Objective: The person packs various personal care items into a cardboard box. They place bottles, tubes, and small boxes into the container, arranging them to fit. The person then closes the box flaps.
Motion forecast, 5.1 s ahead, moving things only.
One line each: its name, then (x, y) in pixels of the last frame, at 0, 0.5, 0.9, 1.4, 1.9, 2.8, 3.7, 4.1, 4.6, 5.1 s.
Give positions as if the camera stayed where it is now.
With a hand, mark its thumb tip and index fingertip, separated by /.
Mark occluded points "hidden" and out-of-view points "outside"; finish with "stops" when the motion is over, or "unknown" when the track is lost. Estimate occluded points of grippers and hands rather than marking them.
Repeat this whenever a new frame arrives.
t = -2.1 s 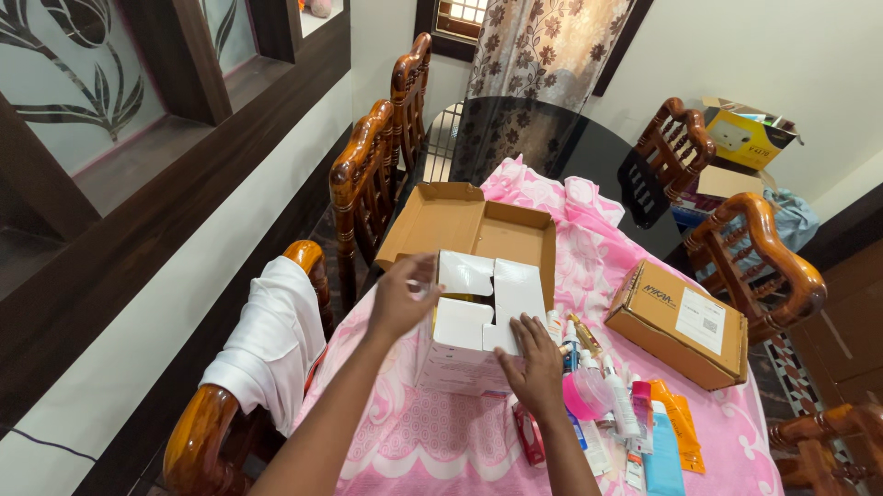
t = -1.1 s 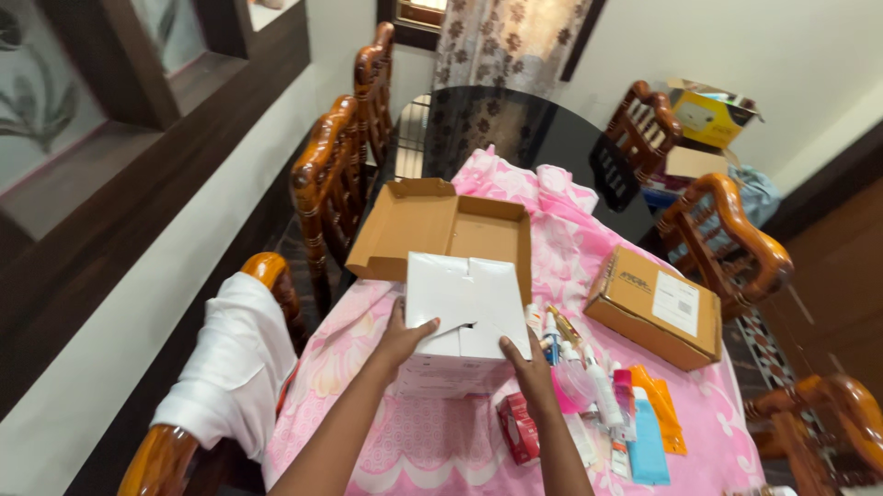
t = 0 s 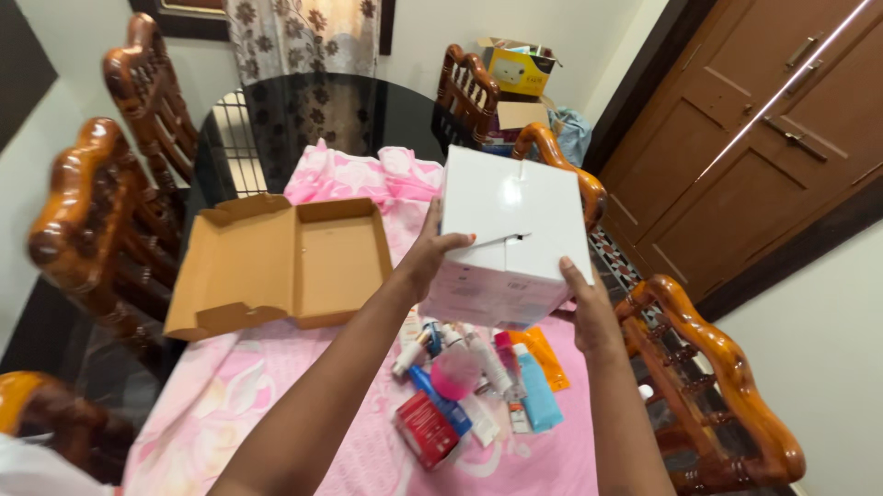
large white carton: (508, 237) (546, 209) (533, 220) stops
open brown cardboard box: (294, 265) (294, 265) (294, 265) (294, 265) (294, 265) (267, 279) (253, 294) (261, 302) (279, 326) (288, 339)
left hand: (471, 243)/(437, 197) (518, 194)/(488, 169) (512, 194)/(483, 178) (508, 202)/(480, 178) (377, 267)/(363, 244) (269, 359)/(253, 351) (203, 364)/(178, 346) (186, 376)/(169, 346) (185, 400)/(158, 367) (215, 407)/(184, 369)
right hand: (566, 264)/(568, 256) (596, 217)/(601, 214) (583, 219)/(593, 232) (585, 225)/(607, 226) (496, 280)/(519, 256) (340, 344)/(338, 343) (328, 341)/(324, 336) (317, 382)/(314, 371) (308, 429)/(310, 425) (354, 437)/(363, 414)

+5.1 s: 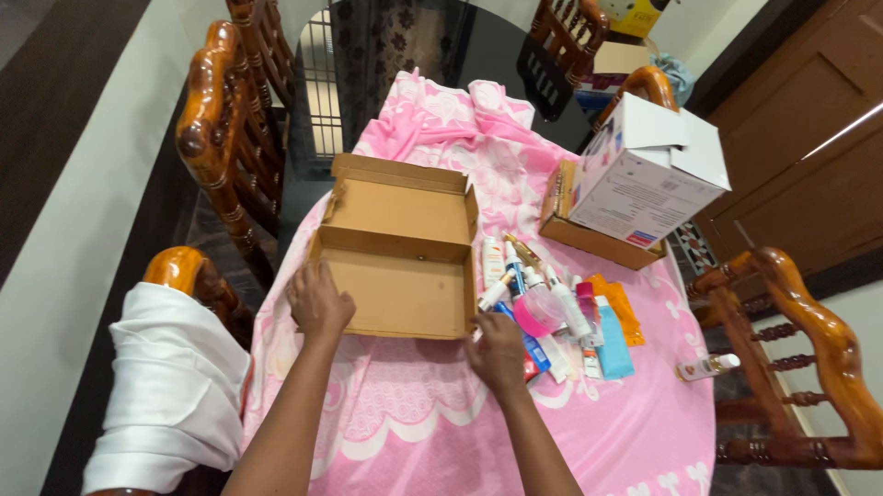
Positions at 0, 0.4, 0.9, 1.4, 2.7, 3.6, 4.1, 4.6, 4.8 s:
small red box: (526, 361) (498, 353) (617, 382) (615, 391) stops
pink plastic cup with clear lid: (538, 311) (538, 311) (544, 308) (601, 327) (661, 371) stops
white spray bottle: (568, 304) (568, 304) (568, 304) (568, 304) (559, 294) (457, 286) (456, 297) (455, 291) (456, 289)
left hand: (344, 294)/(322, 257) (473, 314)/(476, 287) (543, 334)/(544, 282) (602, 357)/(607, 309) (523, 325)/(519, 305) (452, 295)/(452, 291) (463, 306)/(444, 296) (458, 312)/(441, 285) (460, 306)/(444, 279)
right hand: (466, 338)/(474, 320) (495, 367)/(520, 331) (602, 388)/(638, 371) (602, 348)/(638, 331) (557, 323)/(573, 311) (456, 304)/(466, 300) (469, 306)/(478, 292) stops

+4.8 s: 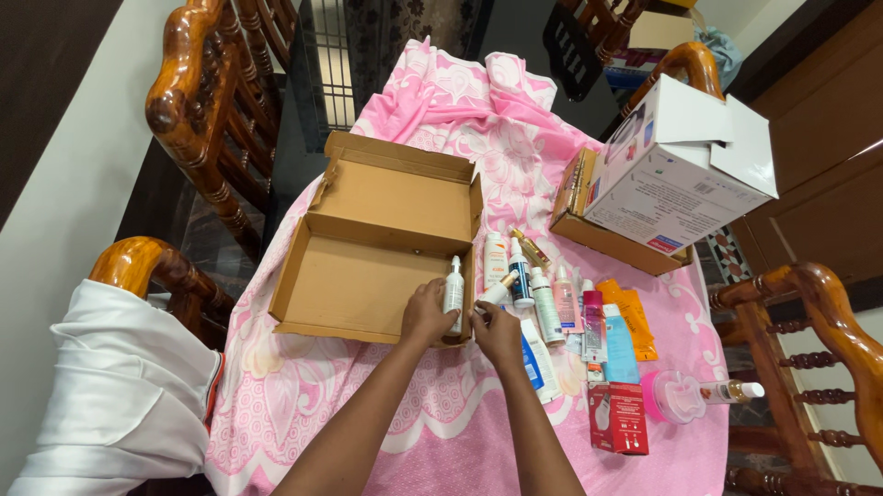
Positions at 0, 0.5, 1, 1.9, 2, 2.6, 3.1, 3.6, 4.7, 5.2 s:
white spray bottle: (454, 293) (455, 272) (454, 298) stops
small white bottle with gold collar: (497, 289) (498, 285) (494, 281) (436, 299) stops
white bottle with pale green label: (545, 304) (545, 304) (545, 304) (545, 304) (545, 304) (545, 304) (545, 302) (549, 304) (410, 291) (413, 292)
left hand: (457, 311)/(442, 281) (478, 302)/(469, 274) (459, 286)/(454, 273) (439, 317)/(424, 291) (439, 318)/(427, 291) (444, 313)/(434, 285) (530, 312)/(531, 290) (542, 324)/(537, 300) (424, 300)/(402, 291) (423, 314)/(404, 293)
right hand: (473, 312)/(479, 302) (491, 290)/(510, 288) (489, 278)/(511, 273) (449, 316)/(454, 308) (450, 317)/(453, 313) (461, 309)/(464, 300) (546, 325)/(560, 316) (541, 326)/(559, 325) (448, 312)/(454, 298) (439, 329)/(445, 303)

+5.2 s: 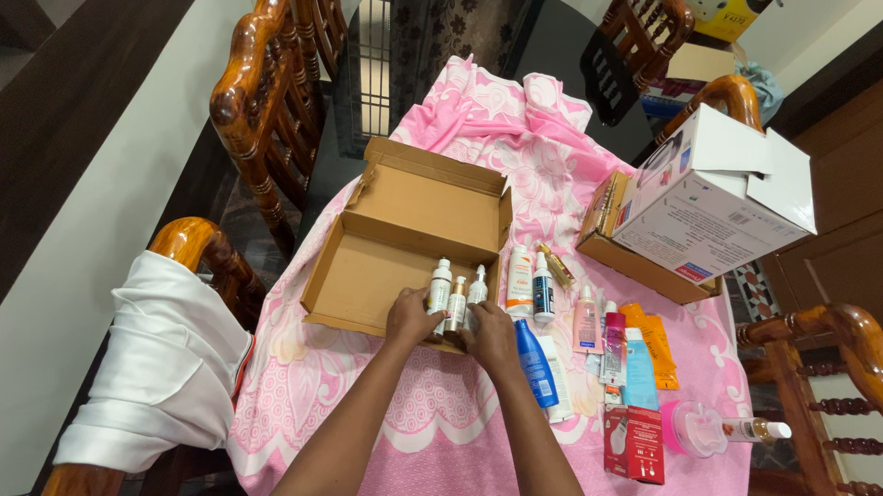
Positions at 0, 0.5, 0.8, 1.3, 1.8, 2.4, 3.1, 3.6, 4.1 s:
dark blue spray bottle with white top: (542, 289) (542, 289) (542, 289) (542, 289) (542, 289) (542, 289) (541, 290) (539, 283) (441, 278)
left hand: (446, 316)/(429, 294) (445, 316)/(431, 287) (442, 316)/(431, 285) (528, 311)/(530, 285) (592, 352)/(594, 329) (541, 311)/(539, 293) (526, 307)/(518, 289) (512, 298)/(503, 284) (447, 288)/(432, 286)
right hand: (461, 332)/(469, 307) (461, 333)/(467, 309) (460, 335)/(466, 309) (542, 337)/(545, 325) (629, 365)/(638, 356) (543, 306)/(556, 299) (532, 301)/(551, 304) (531, 298)/(533, 294) (450, 315)/(464, 286)

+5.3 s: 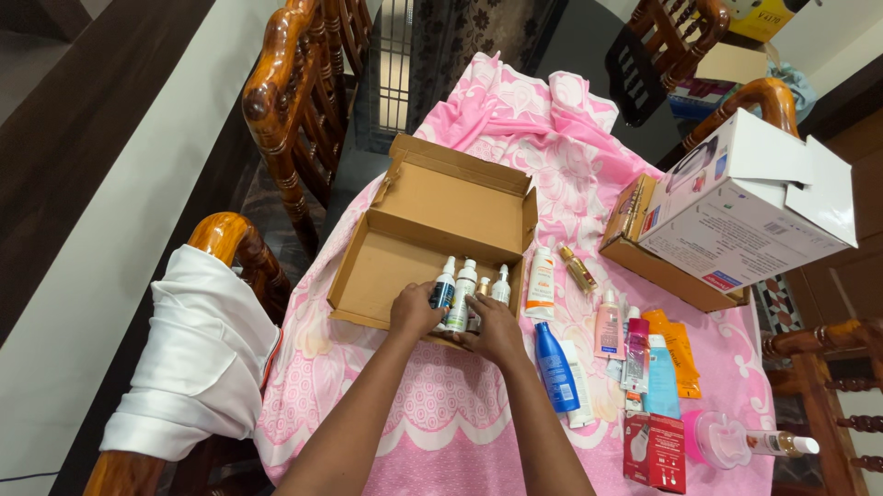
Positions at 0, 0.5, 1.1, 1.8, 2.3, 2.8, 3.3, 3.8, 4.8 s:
dark blue spray bottle with white top: (441, 289) (451, 267) (444, 292) stops
gold bottle: (577, 269) (577, 269) (578, 267) (571, 279) (548, 274) (452, 272) (418, 286) (424, 285) hidden
left hand: (446, 310)/(435, 284) (478, 297)/(468, 266) (565, 287)/(562, 265) (560, 289)/(557, 268) (541, 281)/(535, 267) (463, 286)/(448, 276) (430, 302)/(409, 294) (427, 303)/(416, 279) (456, 298)/(449, 269)
right hand: (458, 340)/(469, 296) (504, 310)/(513, 290) (570, 302)/(578, 288) (562, 291)/(586, 285) (550, 284)/(546, 282) (463, 309)/(470, 280) (439, 330)/(449, 290) (441, 328)/(454, 289) (489, 322)/(497, 301)

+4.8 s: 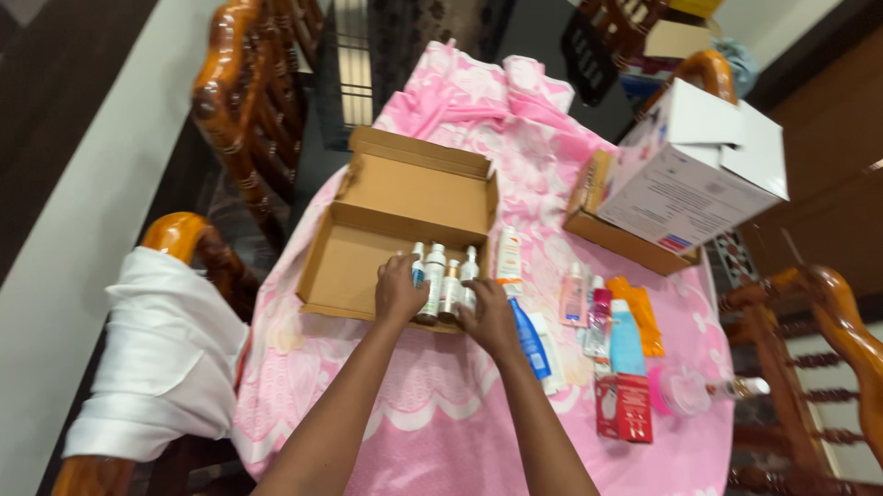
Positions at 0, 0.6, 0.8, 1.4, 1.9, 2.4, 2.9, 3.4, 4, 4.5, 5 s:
magenta and silver tube: (599, 320) (602, 304) (600, 304) (564, 302) stops
white tube with blue print: (595, 289) (595, 289) (595, 289) (595, 289) (592, 301) (564, 290) (448, 282) (371, 278) (379, 268) (386, 262) (382, 271)
left hand: (426, 284)/(418, 256) (558, 320)/(558, 300) (554, 321)/(554, 302) (547, 317)/(547, 297) (545, 317)/(546, 298) (533, 297)/(526, 287) (448, 292)/(437, 275) (376, 288)/(366, 278) (379, 299)/(369, 271) (391, 296)/(383, 269) (512, 308)/(510, 284)
right hand: (460, 305)/(466, 284) (576, 341)/(589, 323) (576, 346)/(590, 323) (561, 334)/(566, 313) (573, 327)/(603, 310) (551, 313)/(554, 310) (451, 317)/(460, 302) (410, 315)/(411, 294) (412, 314)/(414, 285) (420, 317)/(424, 285) (538, 325)/(542, 317)

